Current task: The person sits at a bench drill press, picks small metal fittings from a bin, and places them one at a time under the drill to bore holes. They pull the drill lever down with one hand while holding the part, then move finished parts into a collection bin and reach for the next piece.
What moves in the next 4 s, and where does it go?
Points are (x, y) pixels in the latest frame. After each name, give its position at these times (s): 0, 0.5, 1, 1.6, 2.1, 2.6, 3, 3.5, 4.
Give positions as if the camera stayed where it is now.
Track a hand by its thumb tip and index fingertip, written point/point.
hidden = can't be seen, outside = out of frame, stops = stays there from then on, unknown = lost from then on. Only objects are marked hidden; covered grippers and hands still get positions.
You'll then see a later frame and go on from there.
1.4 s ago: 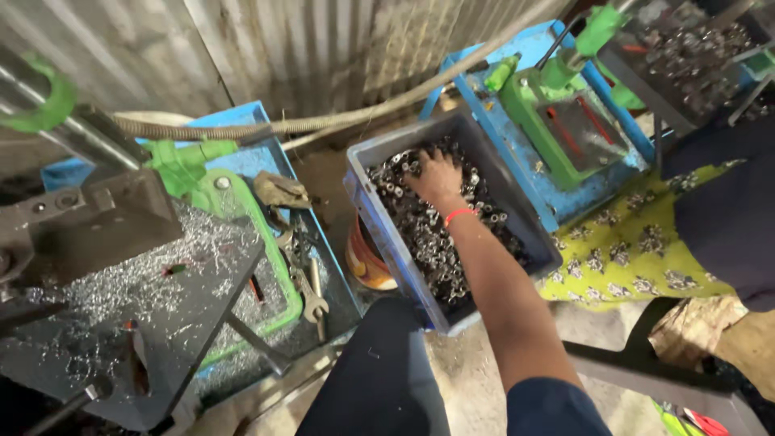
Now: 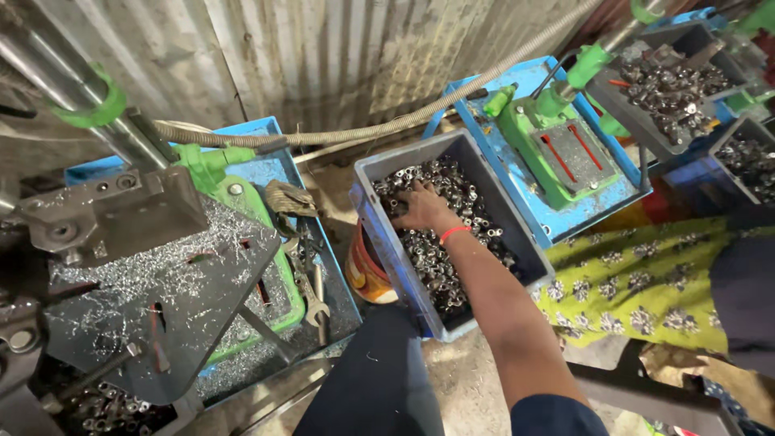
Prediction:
handful of small metal fittings: (409, 201) (402, 202) (421, 187) (382, 190) (181, 279) (171, 281) stops
flat steel clamp lever: hidden (43, 409) (43, 409) (2, 428) outside outside outside stops
right hand: (393, 228)/(397, 197) (396, 225)/(395, 197) (415, 206)/(416, 186) (357, 233)/(353, 203) (137, 337)/(116, 286) (327, 254)/(326, 244) (293, 256)/(296, 239) (307, 250)/(309, 237) (322, 244)/(332, 227)

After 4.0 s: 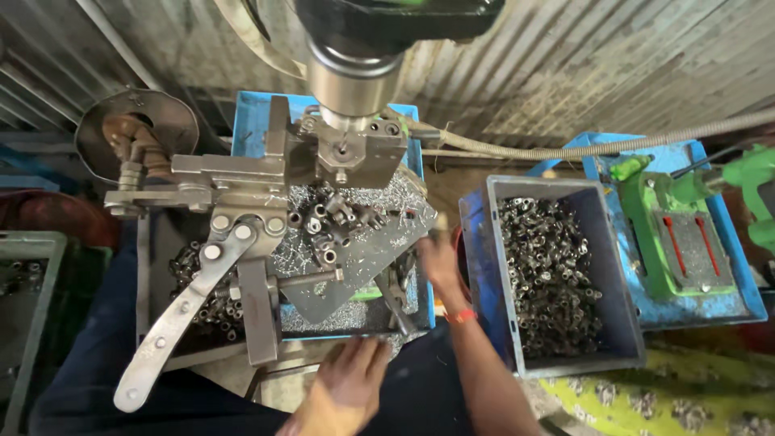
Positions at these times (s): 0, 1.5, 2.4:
flat steel clamp lever: (180, 312) (180, 312) (176, 206)
left hand: (374, 375)/(383, 340) (294, 421)/(298, 406) (167, 183)/(145, 173)
right hand: (422, 237)/(433, 225) (458, 246)/(466, 226) (531, 74)/(504, 73)

